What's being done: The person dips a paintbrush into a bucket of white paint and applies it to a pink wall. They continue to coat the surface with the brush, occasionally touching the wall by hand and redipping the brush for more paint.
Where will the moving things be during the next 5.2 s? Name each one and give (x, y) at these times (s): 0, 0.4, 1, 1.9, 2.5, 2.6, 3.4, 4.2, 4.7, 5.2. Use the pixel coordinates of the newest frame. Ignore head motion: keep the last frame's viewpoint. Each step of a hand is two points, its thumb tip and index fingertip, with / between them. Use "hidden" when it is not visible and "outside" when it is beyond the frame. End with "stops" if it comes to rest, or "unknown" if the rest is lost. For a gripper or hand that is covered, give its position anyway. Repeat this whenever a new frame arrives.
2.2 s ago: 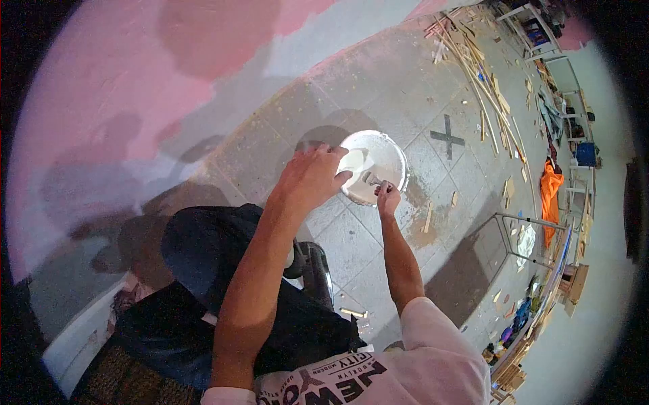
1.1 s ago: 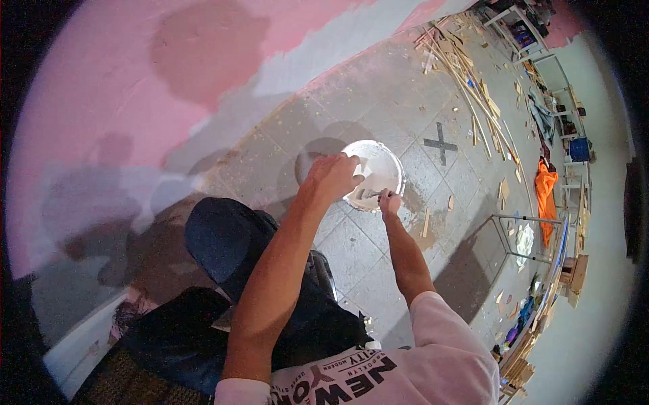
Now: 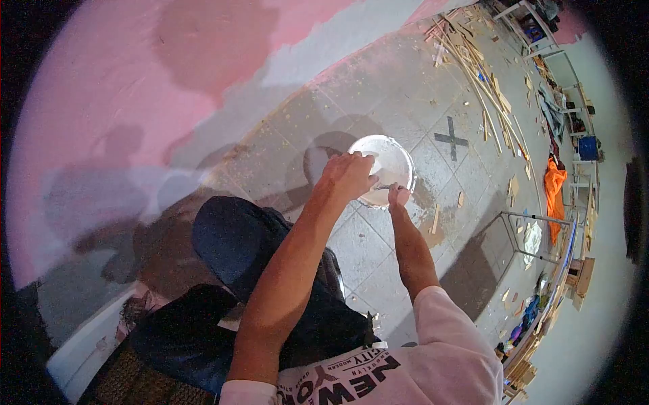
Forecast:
paintbrush with paint-smeared handle: (387, 186) (387, 187) (401, 180) (402, 122) (112, 232) (133, 226) (181, 185) (155, 193) (140, 209) (144, 198)
left hand: (376, 177)/(369, 161) (376, 177)/(370, 160) (387, 188)/(388, 168) (92, 314)/(89, 292) (95, 263)/(95, 252) (95, 260)/(95, 248) (97, 218)/(98, 207) (99, 220)/(100, 211) (91, 225)/(91, 216) (90, 223)/(90, 214)
right hand: (393, 181)/(392, 189) (393, 181)/(391, 189) (423, 198)/(414, 202) (364, 207)/(370, 140) (141, 246)/(138, 251) (157, 241)/(153, 240) (188, 183)/(186, 190) (166, 197)/(165, 207) (153, 215)/(154, 223) (155, 204)/(158, 215)

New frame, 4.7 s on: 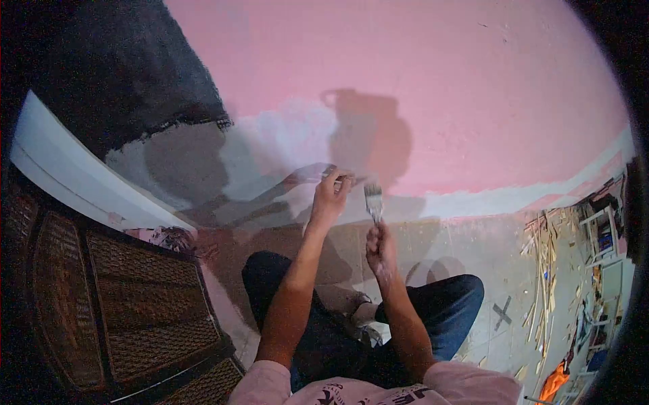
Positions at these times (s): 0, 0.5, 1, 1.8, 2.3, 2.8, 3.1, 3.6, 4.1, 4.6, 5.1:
paintbrush with paint-smeared handle: (375, 210) (378, 207) (378, 211) (370, 212) (389, 165) (406, 171) (377, 169) (389, 157) (386, 149) (377, 179) (371, 223)
left hand: (349, 178)/(351, 174) (341, 175)/(344, 171) (336, 171)/(339, 169) (333, 171)/(336, 168) (339, 175)/(340, 170) (332, 173)/(336, 169) (337, 173)/(341, 169) (332, 170)/(338, 166) (339, 169)/(344, 166) (340, 171)/(344, 167) (321, 173)/(326, 168)
right hand: (380, 222)/(377, 226) (381, 217)/(379, 224) (383, 222)/(379, 227) (374, 217)/(374, 223) (396, 181)/(393, 191) (405, 196)/(408, 179) (385, 196)/(382, 174) (392, 186)/(393, 161) (392, 173)/(393, 149) (381, 201)/(381, 184) (375, 234)/(372, 224)

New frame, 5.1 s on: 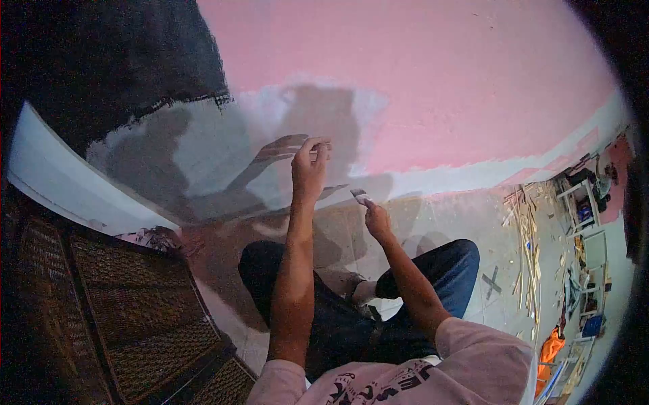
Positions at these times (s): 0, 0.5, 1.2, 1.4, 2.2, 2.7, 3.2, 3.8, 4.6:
paintbrush with paint-smeared handle: (363, 199) (362, 197) (397, 125) (358, 209) (390, 121) (363, 153) (360, 157) (363, 165) (389, 143)
left hand: (324, 146)/(328, 141) (329, 149)/(332, 146) (332, 153)/(333, 150) (333, 152)/(334, 148) (334, 153)/(333, 150) (330, 158)/(328, 155) (313, 152)/(311, 149) (322, 148)/(323, 145) (318, 154)/(317, 151)
right hand: (368, 209)/(365, 200) (367, 209)/(364, 196) (395, 160)/(400, 137) (363, 211)/(357, 200) (389, 154)/(393, 129) (364, 177)/(365, 151) (362, 180)/(362, 158) (373, 177)/(372, 160) (391, 156)/(393, 143)

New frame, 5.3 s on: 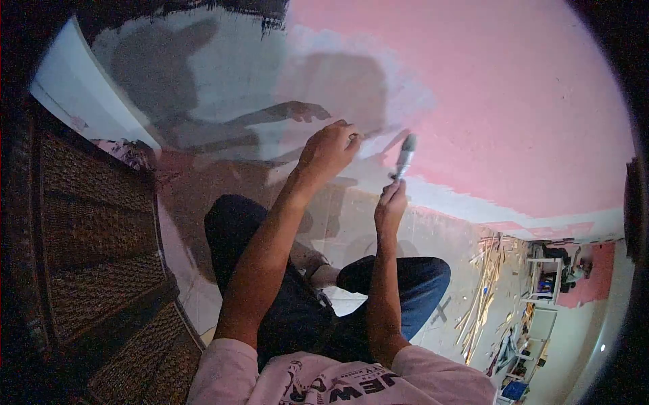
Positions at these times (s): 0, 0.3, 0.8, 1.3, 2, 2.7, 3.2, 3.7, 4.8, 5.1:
paintbrush with paint-smeared handle: (404, 162) (376, 154) (385, 156) (357, 174) (368, 177) (379, 169) (378, 157) (431, 145) (391, 154) (398, 155)
left hand: (356, 137)/(354, 136) (359, 143)/(354, 141) (361, 145)/(356, 143) (363, 153)/(355, 151) (350, 151)/(342, 148) (352, 155)/(344, 152) (359, 159)/(352, 155) (354, 154)/(346, 150) (361, 160)/(354, 152) (360, 160)/(351, 152)
right hand: (394, 183)/(389, 180) (365, 171)/(365, 175) (383, 168)/(381, 173) (352, 189)/(354, 195) (360, 195)/(359, 200) (375, 184)/(371, 188) (371, 172)/(369, 178) (421, 165)/(410, 170) (394, 165)/(391, 176) (394, 171)/(392, 181)

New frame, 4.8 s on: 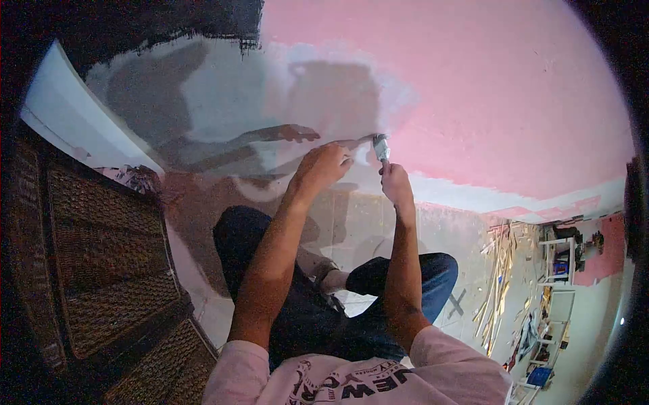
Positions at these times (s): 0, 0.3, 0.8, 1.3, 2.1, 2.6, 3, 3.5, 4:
paintbrush with paint-smeared handle: (382, 153) (389, 153) (382, 150) (422, 130) (388, 142) (419, 110) (366, 165) (421, 115) (376, 147)
left hand: (351, 162)/(344, 156) (350, 162)/(342, 156) (356, 169)/(347, 165) (349, 168)/(341, 162) (350, 171)/(341, 165) (350, 174)/(343, 164) (347, 172)/(341, 162) (352, 170)/(345, 163) (342, 178)/(338, 167)
right hand: (386, 163)/(385, 175) (386, 170)/(386, 179) (376, 173)/(377, 174) (417, 154)/(414, 157) (391, 152)/(389, 163) (408, 128)/(404, 131) (364, 177)/(366, 185) (425, 129)/(420, 137) (372, 165)/(373, 168)

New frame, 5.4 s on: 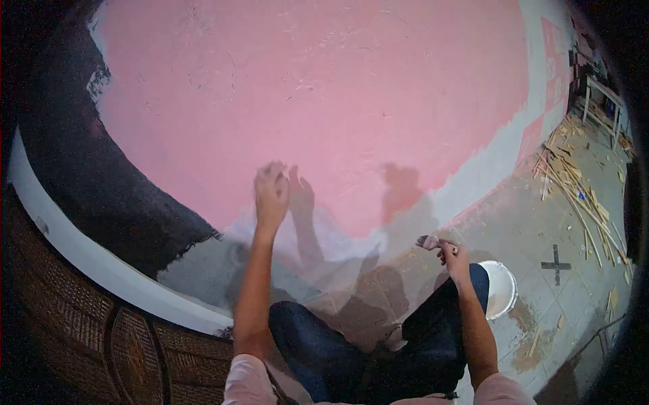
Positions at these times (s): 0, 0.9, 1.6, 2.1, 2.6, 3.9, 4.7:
paintbrush with paint-smeared handle: (434, 243) (430, 247) (446, 242) (443, 245) (423, 246) (539, 300) (520, 332)
left hand: (285, 180)/(281, 164) (293, 124)/(302, 97) (319, 146)/(316, 138) (287, 174)/(303, 177) (235, 260)/(239, 256) (266, 375)/(272, 372) (296, 357)/(293, 350)
right hand: (444, 243)/(440, 241) (439, 242)/(434, 242) (460, 240)/(451, 240) (456, 241)/(449, 242) (436, 240)/(430, 240) (543, 315)/(534, 318) (531, 336)/(524, 337)

